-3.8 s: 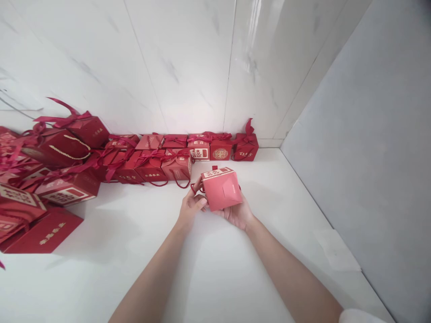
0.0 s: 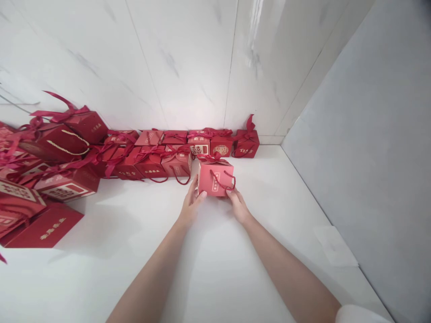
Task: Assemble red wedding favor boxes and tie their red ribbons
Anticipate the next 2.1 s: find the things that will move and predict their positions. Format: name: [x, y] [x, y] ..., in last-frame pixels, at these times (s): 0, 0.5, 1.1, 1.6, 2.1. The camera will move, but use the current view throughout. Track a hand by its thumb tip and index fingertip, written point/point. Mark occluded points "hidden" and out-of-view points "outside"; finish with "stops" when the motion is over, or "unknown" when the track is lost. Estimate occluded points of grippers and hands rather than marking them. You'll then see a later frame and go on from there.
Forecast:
red favor box with cord handles: [215, 178] [215, 178] [214, 180] [217, 191] [216, 186]
left hand: [205, 192]/[201, 175] [202, 192]/[199, 178] [202, 194]/[198, 183] [208, 203]/[202, 179] [201, 192]/[202, 179]
right hand: [226, 188]/[219, 180] [227, 188]/[222, 180] [229, 188]/[221, 181] [234, 188]/[221, 177] [231, 191]/[230, 173]

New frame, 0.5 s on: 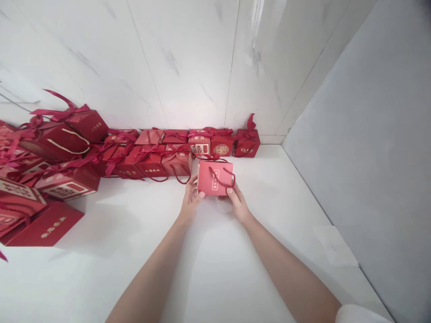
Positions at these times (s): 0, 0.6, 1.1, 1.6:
red favor box with cord handles: [215, 178] [214, 179] [218, 190] [216, 186]
left hand: [202, 191]/[199, 177] [202, 194]/[198, 183] [208, 202]/[202, 179] [201, 191]/[202, 179]
right hand: [228, 187]/[222, 179] [229, 188]/[221, 180] [234, 188]/[221, 177] [232, 191]/[230, 173]

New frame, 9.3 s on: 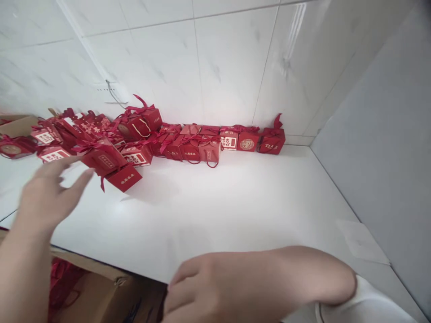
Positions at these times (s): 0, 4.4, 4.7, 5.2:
red favor box with white label and bow: [104, 159] [105, 162] [159, 154] [280, 140]
dark red favor box with gold lettering: [123, 177] [125, 177] [162, 180] [262, 167]
left hand: [90, 174]/[77, 159] [76, 163]/[102, 165] [140, 149]/[156, 164] [264, 171]/[256, 146]

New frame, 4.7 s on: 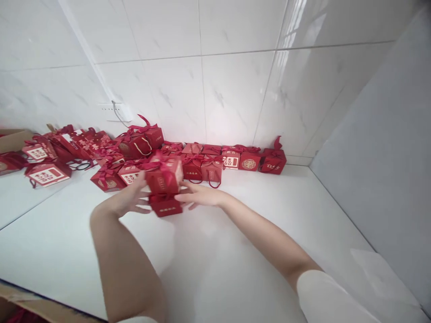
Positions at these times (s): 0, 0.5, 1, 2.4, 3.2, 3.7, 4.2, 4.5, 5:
red favor box with white label and bow: [164, 175] [288, 164] [285, 159] [262, 208] [262, 239] [258, 232] [258, 217] [256, 216] [253, 217]
dark red favor box with gold lettering: [166, 204] [270, 190] [256, 175] [246, 171] stops
left hand: [147, 172]/[160, 186] [274, 195]/[262, 167] [265, 184]/[240, 163] [246, 175]/[244, 167] [259, 225]/[257, 223] [254, 218]/[255, 220] [246, 211]/[244, 209] [243, 207]/[237, 207] [255, 210]/[249, 206]
right hand: [176, 199]/[172, 184] [283, 197]/[282, 190] [296, 164]/[300, 149] [273, 218]/[262, 178] [280, 234]/[304, 241] [281, 229]/[291, 237] [245, 232]/[236, 230] [260, 239]/[256, 247] [256, 240]/[255, 251]

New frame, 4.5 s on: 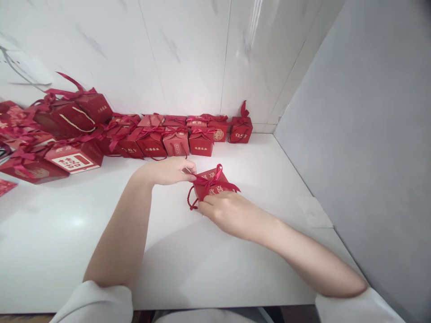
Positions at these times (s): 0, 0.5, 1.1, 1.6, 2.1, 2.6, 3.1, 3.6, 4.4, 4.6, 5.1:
left hand: [198, 179]/[195, 180] [209, 180]/[206, 177] [205, 178]/[205, 180] [204, 182]/[203, 184] [203, 181]/[204, 182] [206, 178]/[204, 180] [205, 177]/[205, 179] [205, 176]/[205, 177] [206, 176]/[204, 177] [206, 175]/[204, 175] [208, 181]/[205, 180]
right hand: [215, 206]/[211, 215] [210, 208]/[208, 218] [223, 184]/[240, 191] [227, 186]/[234, 192] [190, 200]/[184, 197] [189, 195]/[189, 198] [189, 200]/[189, 201] [205, 186]/[207, 176] [223, 184]/[231, 189] [219, 181]/[228, 187] [233, 188]/[241, 189]

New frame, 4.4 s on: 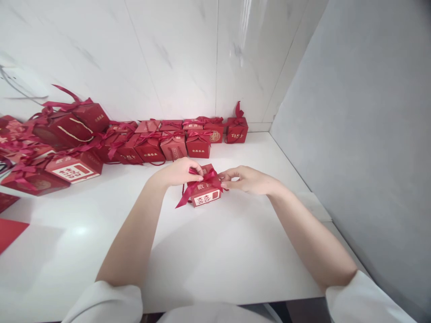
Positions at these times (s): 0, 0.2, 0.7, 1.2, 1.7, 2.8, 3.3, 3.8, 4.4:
red favor box with white label and bow: [204, 188] [204, 187] [208, 191] [208, 190] [208, 195] [207, 203] [207, 202] [208, 203] [215, 205]
left hand: [204, 179]/[203, 180] [204, 178]/[203, 178] [207, 184]/[204, 183] [199, 175]/[199, 170] [197, 184]/[194, 183] [203, 189]/[191, 198] [200, 191]/[191, 203] [201, 193]/[191, 203] [216, 192]/[210, 190]
right hand: [222, 186]/[229, 190] [217, 183]/[227, 189] [231, 189]/[239, 190] [223, 168]/[214, 165] [212, 181]/[217, 182] [212, 190]/[220, 193] [213, 192]/[209, 196] [214, 191]/[218, 197] [216, 192]/[221, 190]

